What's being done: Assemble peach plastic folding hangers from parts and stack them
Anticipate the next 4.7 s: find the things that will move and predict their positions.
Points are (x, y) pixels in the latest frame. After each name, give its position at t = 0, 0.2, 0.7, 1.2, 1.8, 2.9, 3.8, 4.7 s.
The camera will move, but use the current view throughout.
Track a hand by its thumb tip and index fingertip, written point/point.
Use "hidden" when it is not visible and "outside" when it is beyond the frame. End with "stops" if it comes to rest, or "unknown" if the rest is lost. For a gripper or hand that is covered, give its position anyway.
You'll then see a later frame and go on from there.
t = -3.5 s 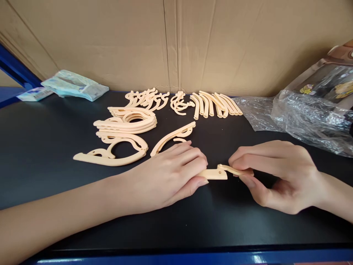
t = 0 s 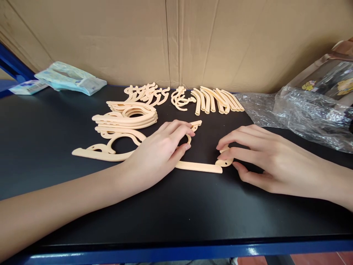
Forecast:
peach folding hanger: (182, 153) (183, 153) (188, 159) (192, 156) (193, 153) (208, 147) (204, 156) (192, 158)
peach hanger clip piece: (225, 156) (221, 149) (223, 150) (224, 164) hidden hidden hidden hidden
left hand: (188, 143)/(195, 138) (189, 145)/(193, 138) (196, 143)/(194, 145) (190, 140)/(191, 130) (168, 138)/(188, 135) (192, 151)/(198, 138) (202, 167)/(204, 135) (191, 172)/(200, 136)
right hand: (237, 162)/(227, 166) (237, 157)/(223, 162) (225, 186)/(223, 159) (226, 199)/(219, 170) (235, 167)/(211, 165) (230, 147)/(218, 140) (226, 165)/(214, 145) (225, 165)/(211, 138)

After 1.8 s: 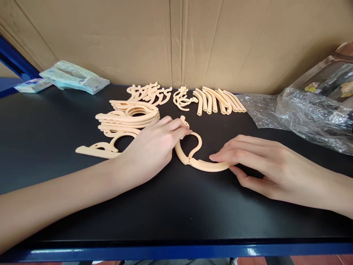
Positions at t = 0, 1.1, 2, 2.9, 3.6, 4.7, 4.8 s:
peach folding hanger: (194, 153) (209, 147) (205, 156) (194, 158) (124, 103) (128, 114) (128, 115)
left hand: (170, 137)/(190, 134) (194, 150)/(200, 138) (203, 167)/(206, 135) (193, 171)/(203, 136) (124, 108)/(127, 84) (128, 116)/(129, 99) (127, 116)/(128, 99)
right hand: (236, 167)/(213, 164) (232, 147)/(220, 140) (227, 165)/(216, 145) (227, 165)/(213, 138) (222, 162)/(210, 142) stops

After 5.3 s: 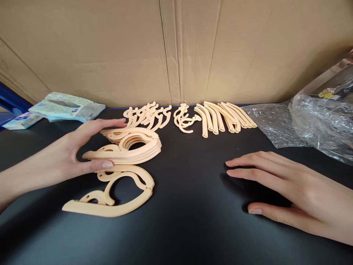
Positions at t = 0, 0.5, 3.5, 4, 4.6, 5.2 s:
peach hanger clip piece: hidden hidden (137, 118) (208, 163) (211, 185) (204, 184)
left hand: (123, 152)/(124, 122) (140, 119)/(127, 121) (147, 123)/(140, 126) (196, 173)/(171, 181) (194, 200)/(188, 213) (187, 192)/(176, 205)

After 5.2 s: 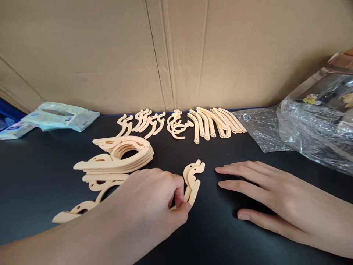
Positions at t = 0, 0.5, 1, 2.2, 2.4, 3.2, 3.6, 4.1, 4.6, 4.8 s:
peach hanger hook: (180, 130) (180, 130) (180, 130) (181, 157) (173, 157) (169, 169) stops
left hand: (178, 200)/(166, 214) (164, 155)/(169, 153) (155, 151)/(168, 145) (171, 205)/(178, 179) (165, 216)/(163, 209) unknown
right hand: (238, 209)/(220, 187) (239, 211)/(220, 187) (239, 210)/(220, 188) (239, 211)/(219, 188) (239, 211)/(220, 189) (238, 195)/(220, 177) (234, 118)/(233, 115) (225, 117)/(227, 109) (230, 118)/(231, 107) (230, 118)/(232, 107)

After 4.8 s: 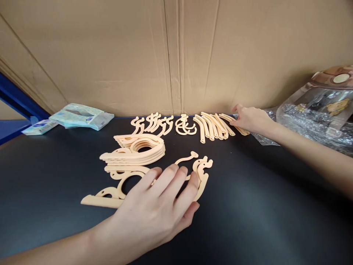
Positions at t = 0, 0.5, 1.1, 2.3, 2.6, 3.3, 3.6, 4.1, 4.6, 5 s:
peach hanger clip piece: (197, 174) (197, 174) (196, 179) (204, 184) (204, 185) (201, 186) (203, 186) (210, 187) stops
peach hanger clip piece: (203, 183) (203, 183) (201, 182) (207, 192) (206, 195) (204, 196) (205, 197) (215, 197) stops
peach hanger hook: (180, 161) (180, 161) (180, 161) (180, 161) (180, 161) (197, 163) (199, 163) (203, 151) (229, 130) (232, 146)
peach curved hanger arm: (233, 124) (237, 119) (224, 137) (224, 157) (225, 157) (232, 164) stops
peach curved hanger arm: (237, 122) (240, 117) (225, 133) (226, 154) (226, 153) (232, 159) stops
left hand: (195, 197)/(194, 175) (198, 200)/(189, 182) (194, 194)/(189, 186) (180, 193)/(193, 187) (179, 195)/(191, 192) (193, 200)/(193, 191) (194, 199)/(198, 190) (204, 210)/(198, 195) (212, 207)/(202, 195) (210, 193)/(201, 188)
right hand: (231, 122)/(233, 113) (231, 112)/(240, 108) (230, 141)/(223, 122) (228, 160)/(222, 143) (226, 160)/(223, 147) (220, 172)/(208, 166) (220, 174)/(211, 168) (225, 167)/(222, 161) (233, 169)/(244, 154) (237, 165)/(230, 158)

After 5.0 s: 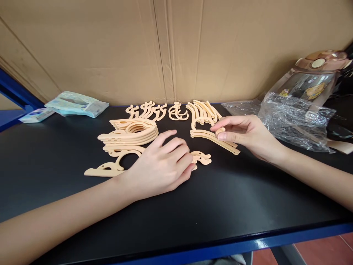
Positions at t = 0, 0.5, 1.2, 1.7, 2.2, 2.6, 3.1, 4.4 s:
peach hanger hook: (212, 121) (227, 115) (220, 133) (222, 132) (215, 140) (212, 133) (214, 135) (213, 145)
peach curved hanger arm: (215, 141) (215, 141) (223, 149) (227, 151) (215, 174) (178, 158) (185, 157) (185, 162)
left hand: (193, 161)/(187, 160) (194, 165)/(199, 154) (194, 167)/(195, 157) (192, 161)/(189, 155) (197, 165)/(202, 140) (190, 157)/(191, 153) (193, 162)/(195, 146) (192, 164)/(205, 156)
right hand: (215, 136)/(211, 132) (217, 127)/(210, 114) (212, 140)/(199, 133) (214, 140)/(202, 133) (196, 152)/(190, 133) (210, 141)/(203, 136) (207, 145)/(205, 133) (206, 157)/(205, 152)

